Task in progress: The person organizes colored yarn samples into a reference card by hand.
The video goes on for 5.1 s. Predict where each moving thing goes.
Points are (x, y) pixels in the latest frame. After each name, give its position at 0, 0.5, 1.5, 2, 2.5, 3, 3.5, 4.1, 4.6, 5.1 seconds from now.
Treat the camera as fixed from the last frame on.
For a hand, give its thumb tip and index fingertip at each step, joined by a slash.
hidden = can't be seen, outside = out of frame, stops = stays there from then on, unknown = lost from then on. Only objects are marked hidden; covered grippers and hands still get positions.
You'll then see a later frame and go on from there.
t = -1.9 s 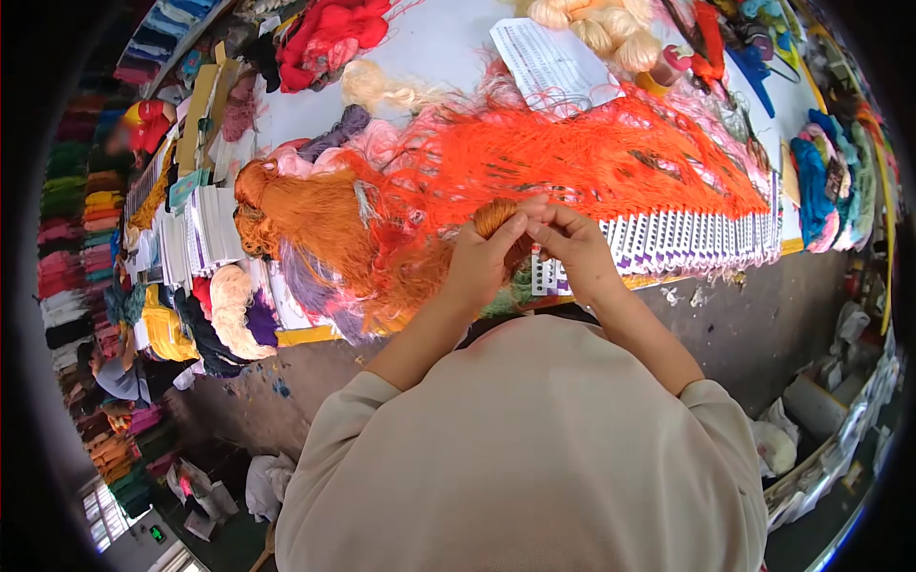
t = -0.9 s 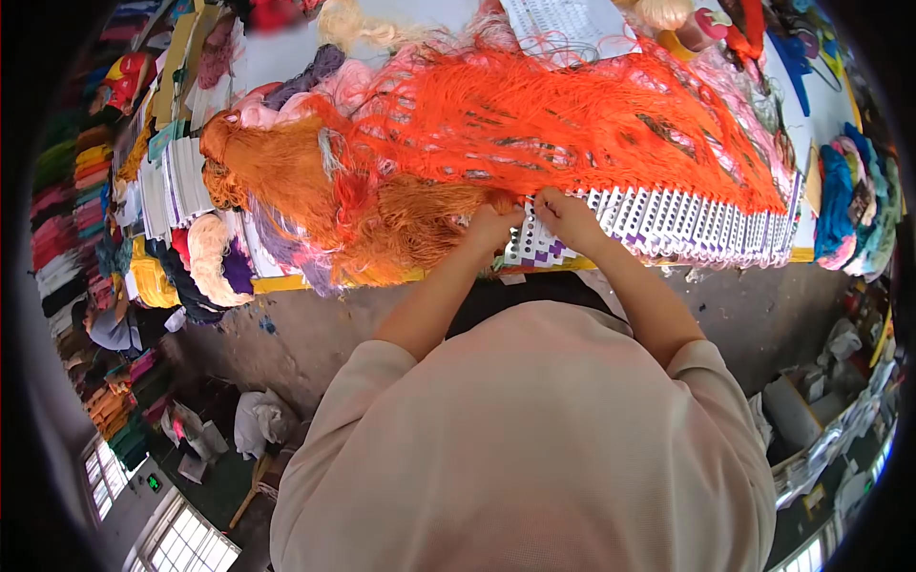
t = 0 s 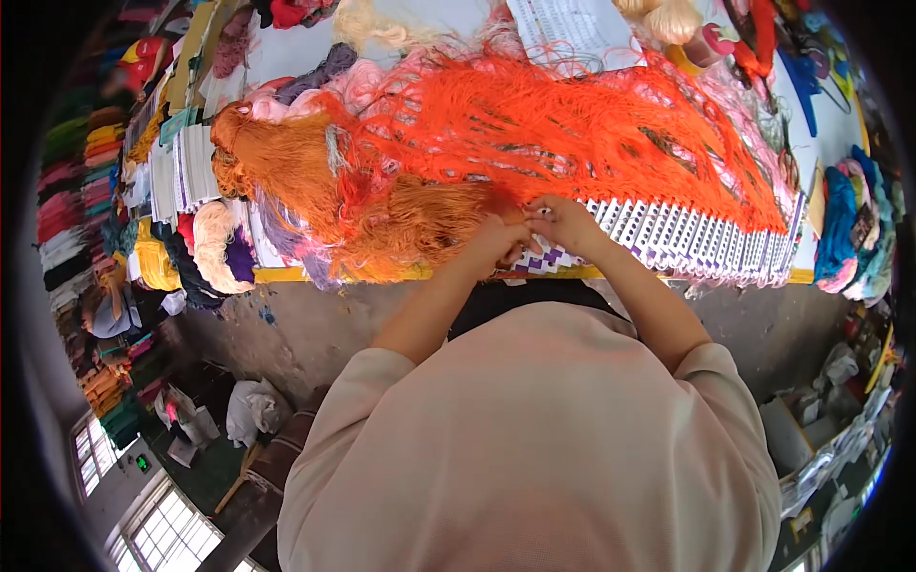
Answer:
rust-brown yarn hank: (437, 214) (399, 222) (400, 213) (426, 214) (413, 229) (416, 222) (355, 230) (187, 280) (286, 278) (328, 264)
white and purple punched sample card: (535, 252) (515, 234) (515, 243) (521, 243) (520, 237) (513, 242) stops
left hand: (528, 233)/(535, 238) (368, 187)/(384, 197) (470, 221)/(470, 225) (445, 201)/(449, 216) (389, 201)/(409, 195) (421, 226)/(434, 188) (272, 218)/(282, 193) (71, 317)/(70, 265) (244, 248)/(326, 197) (339, 246)/(385, 237)
right hand: (534, 226)/(537, 217) (534, 232)/(523, 195) (532, 227)/(528, 209) (538, 228)/(535, 211) (538, 215)/(531, 202) (524, 221)/(520, 207) (515, 231)/(514, 221) (515, 226)/(513, 212) (361, 249)/(356, 231) (386, 276)/(388, 273)

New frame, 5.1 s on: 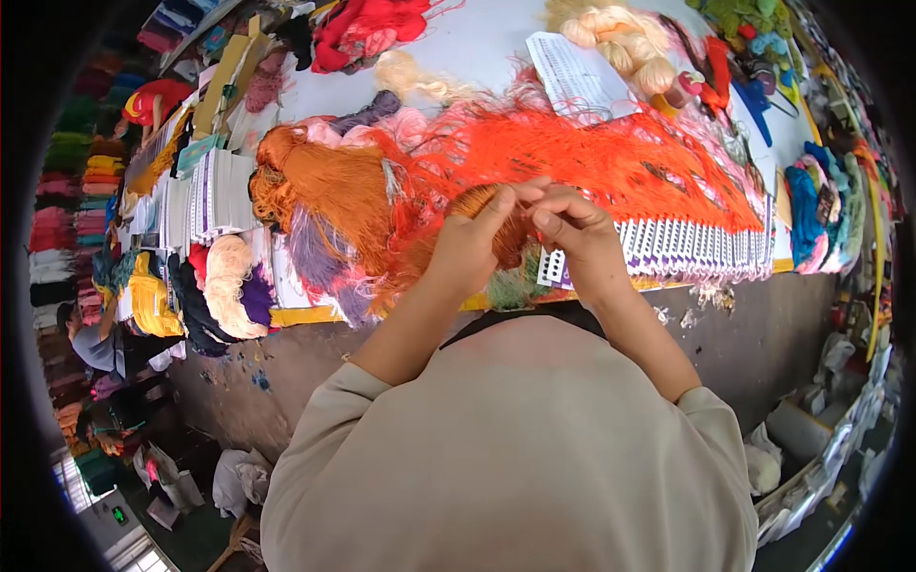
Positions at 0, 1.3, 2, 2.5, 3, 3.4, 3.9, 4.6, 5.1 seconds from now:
rust-brown yarn hank: (479, 212) (512, 213) (509, 209) (506, 213) (506, 219) (456, 201) (573, 189) (594, 187) (554, 189)
left hand: (504, 189)/(536, 189) (586, 227)/(586, 234) (575, 219)/(586, 219) (561, 217)/(570, 211) (587, 235)/(585, 239) (403, 156)/(418, 156) (583, 162)/(601, 163) (601, 167)/(615, 167) (618, 173)/(626, 170)
right hand: (541, 215)/(541, 215) (589, 228)/(593, 225) (590, 233)/(591, 232) (592, 225)/(590, 228) (585, 234)/(585, 228) (582, 246)/(585, 235) (595, 193)/(593, 186) (632, 187)/(625, 184) (628, 183)/(623, 178)

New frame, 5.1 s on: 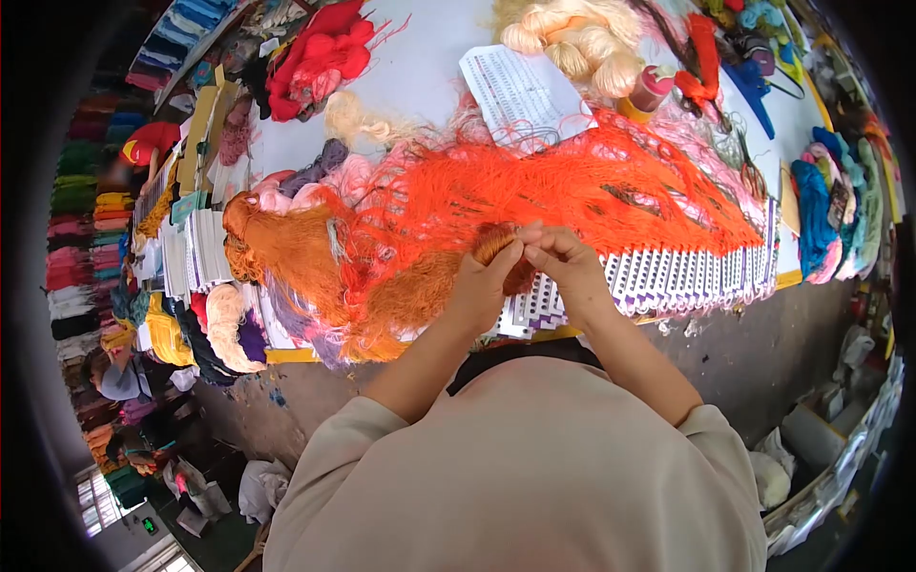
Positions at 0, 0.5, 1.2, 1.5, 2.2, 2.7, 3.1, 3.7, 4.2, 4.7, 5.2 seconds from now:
rust-brown yarn hank: (437, 279) (396, 262) (445, 265) (449, 262) (448, 266) (400, 244) (427, 273) (425, 296) (420, 291) (428, 278) (439, 282)
left hand: (516, 245)/(534, 236) (308, 242)/(317, 240) (535, 273)/(532, 281) (533, 273)/(535, 277) (512, 273)/(510, 283) (427, 232)/(444, 229) (486, 249)/(518, 235) (500, 272)/(520, 260) (481, 240)/(498, 235) (499, 264)/(502, 268) (548, 274)/(544, 283)
right hand: (531, 254)/(528, 247) (792, 264)/(789, 259) (544, 272)/(547, 271) (546, 271)/(549, 271) (548, 291)/(550, 278) (566, 224)/(569, 205) (513, 266)/(512, 262) (525, 284)/(521, 280) (612, 225)/(602, 224) (673, 232)/(669, 224) (557, 269)/(558, 268)

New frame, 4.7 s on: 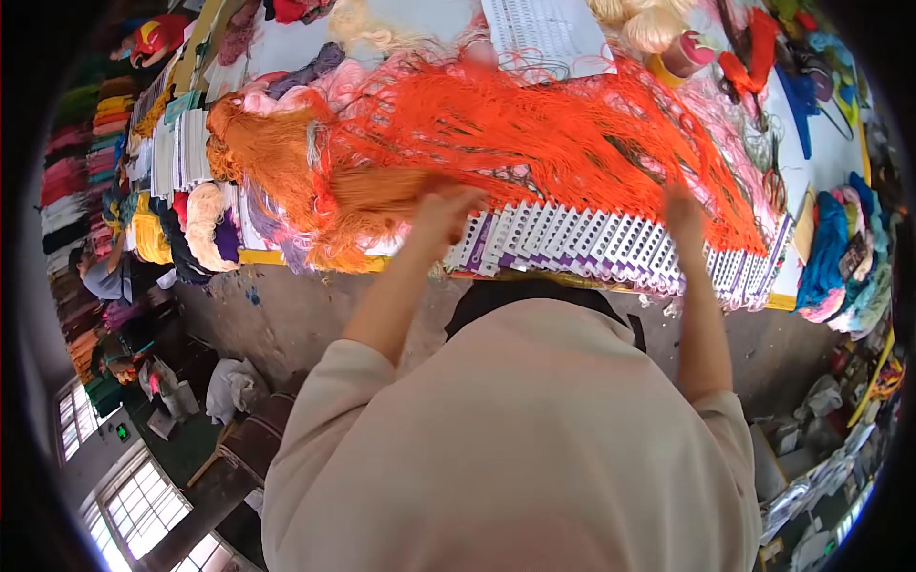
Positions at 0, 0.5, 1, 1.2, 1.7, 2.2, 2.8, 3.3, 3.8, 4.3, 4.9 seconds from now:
rust-brown yarn hank: (389, 196) (406, 200) (401, 202) (409, 199) (434, 187) (425, 185) (436, 175) (447, 172) (412, 177) (469, 159) (479, 147)
left hand: (468, 194)/(473, 198) (524, 214)/(518, 223) (519, 212)/(519, 213) (509, 201)/(509, 206) (531, 214)/(540, 208) (411, 166)/(415, 172) (516, 170)/(533, 165) (539, 160)/(556, 162) (344, 160)/(353, 161) (572, 173)/(578, 188) (581, 148)/(592, 157)
right hand: (673, 209)/(671, 198) (535, 212)/(537, 211) (537, 210)/(539, 212) (544, 213)/(540, 211) (537, 215)/(539, 213) (533, 229)/(539, 215) (530, 194)/(531, 189) (560, 185)/(555, 187) (758, 207)/(755, 213) (630, 177)/(630, 175) (604, 172)/(602, 168)

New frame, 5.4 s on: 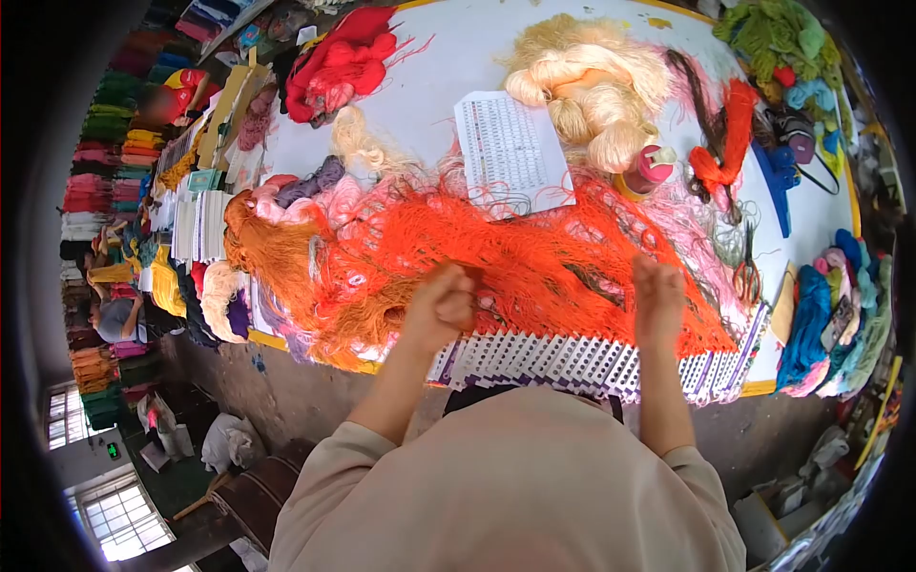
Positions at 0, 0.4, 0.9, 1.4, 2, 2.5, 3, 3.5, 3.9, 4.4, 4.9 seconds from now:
rust-brown yarn hank: (401, 303) (347, 317) (410, 319) (399, 319) (406, 322) (411, 326) (411, 323) (417, 321) (419, 323) (416, 324) (370, 315)
left hand: (446, 269)/(453, 277) (304, 286)/(318, 277) (496, 341)/(490, 345) (494, 342)/(490, 348) (488, 334)/(489, 343) (504, 346)/(499, 352) (489, 334)/(488, 339) (494, 339)/(491, 346) (496, 342)/(493, 350) (503, 348)/(511, 345) (343, 282)/(350, 283)
right hand: (661, 273)/(656, 273) (789, 340)/(793, 329) (507, 338)/(510, 335) (505, 338)/(509, 337) (508, 341)/(509, 336) (507, 341)/(508, 340) (507, 344)/(510, 342) (510, 346)/(513, 343) (508, 343)/(513, 341) (506, 342)/(508, 339) (504, 353)/(511, 342)

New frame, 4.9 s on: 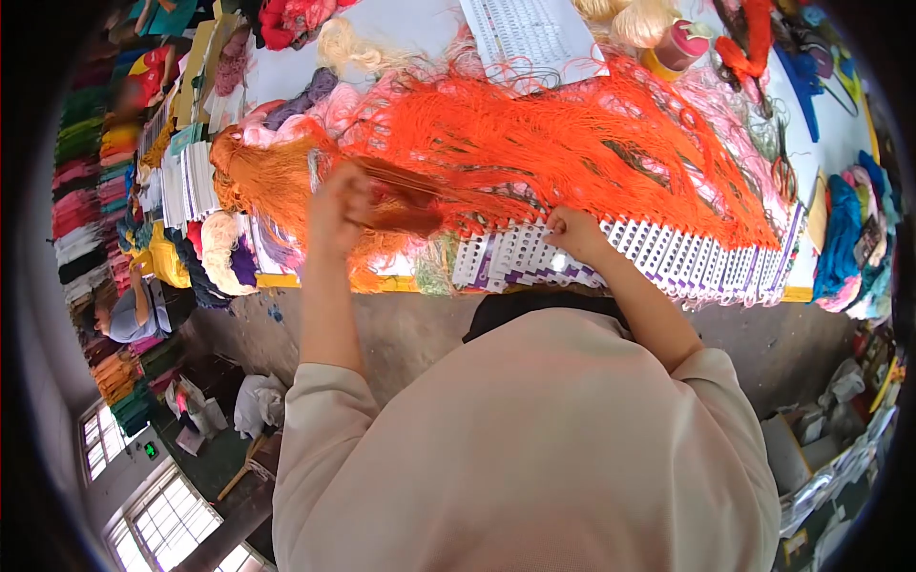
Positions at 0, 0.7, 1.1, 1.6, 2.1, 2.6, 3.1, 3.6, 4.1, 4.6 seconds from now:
rust-brown yarn hank: (389, 207) (380, 246) (426, 230) (411, 202) (450, 204) (454, 204) (450, 204) stops
left hand: (352, 173)/(360, 173) (417, 204)/(475, 194) (412, 190)/(428, 191) (500, 210)/(505, 220) (557, 226)/(558, 232) (559, 225)/(560, 231) (556, 228)/(555, 234) (542, 218)/(545, 223) (552, 227)/(565, 218) (533, 220)/(532, 209)
right hand: (547, 242)/(553, 230) (473, 232)/(469, 218) (622, 225)/(622, 234) (670, 229)/(666, 221) (567, 223)/(569, 225) (573, 226)/(576, 227) (569, 228)/(571, 221) (589, 231)/(590, 221) (590, 227)/(595, 228) (576, 236)/(581, 233)

